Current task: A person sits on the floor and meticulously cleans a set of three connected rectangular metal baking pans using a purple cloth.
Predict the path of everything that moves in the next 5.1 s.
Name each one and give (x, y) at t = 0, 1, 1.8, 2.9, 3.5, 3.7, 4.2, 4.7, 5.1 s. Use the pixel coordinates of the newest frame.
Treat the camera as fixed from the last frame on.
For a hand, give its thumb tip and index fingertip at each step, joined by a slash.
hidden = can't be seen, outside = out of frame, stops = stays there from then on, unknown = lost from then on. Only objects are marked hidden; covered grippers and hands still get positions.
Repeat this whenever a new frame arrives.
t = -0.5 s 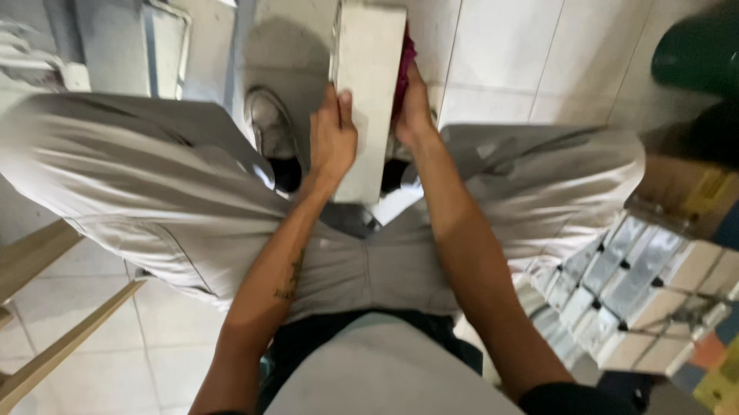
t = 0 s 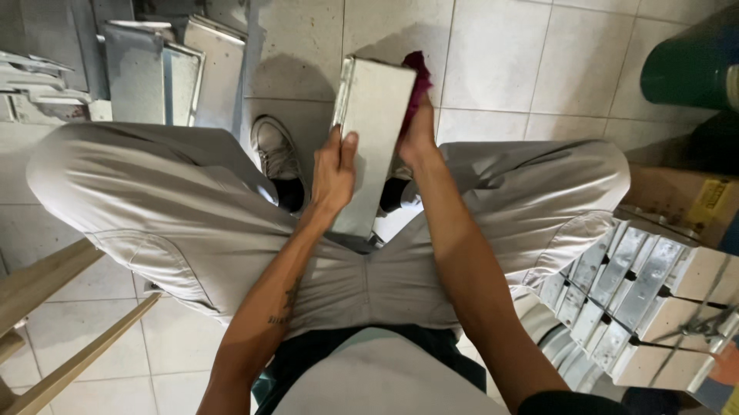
set of three connected metal baking pans: (372, 138) (383, 134) (360, 112) (370, 122) stops
purple cloth: (417, 85) (436, 107) (364, 154) (390, 142) (388, 151) (395, 89) (394, 114) (394, 132) (384, 168)
left hand: (350, 140)/(352, 142) (345, 149)/(348, 171) (341, 116)/(347, 135) (368, 122)/(375, 131) (368, 123)/(378, 131) (368, 121)/(376, 129) (373, 121)/(378, 111) (370, 125)/(378, 130) (366, 122)/(374, 133)
right hand: (413, 78)/(385, 85) (432, 118)/(416, 114) (377, 178)/(376, 144) (397, 153)/(407, 133) (395, 160)/(397, 144) (404, 96)/(400, 91) (396, 122)/(405, 110) (402, 139)/(396, 140) (391, 178)/(399, 166)

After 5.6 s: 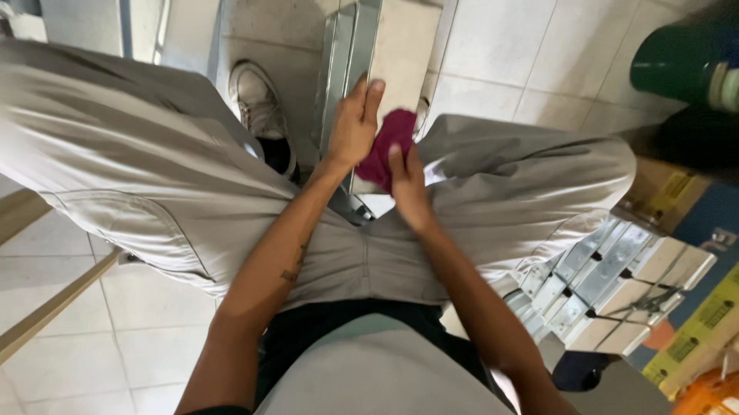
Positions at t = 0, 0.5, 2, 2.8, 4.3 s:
purple cloth: (388, 145) (391, 135) (393, 143) (417, 44) (412, 60)
left hand: (380, 92)/(376, 111) (380, 89)/(383, 102) (379, 92)/(386, 88) (380, 88)/(383, 97) (380, 88)/(388, 76)
right hand: (397, 153)/(394, 143) (396, 142)/(389, 132) (390, 139)/(386, 143) (414, 49)/(407, 51) (405, 66)/(405, 60)

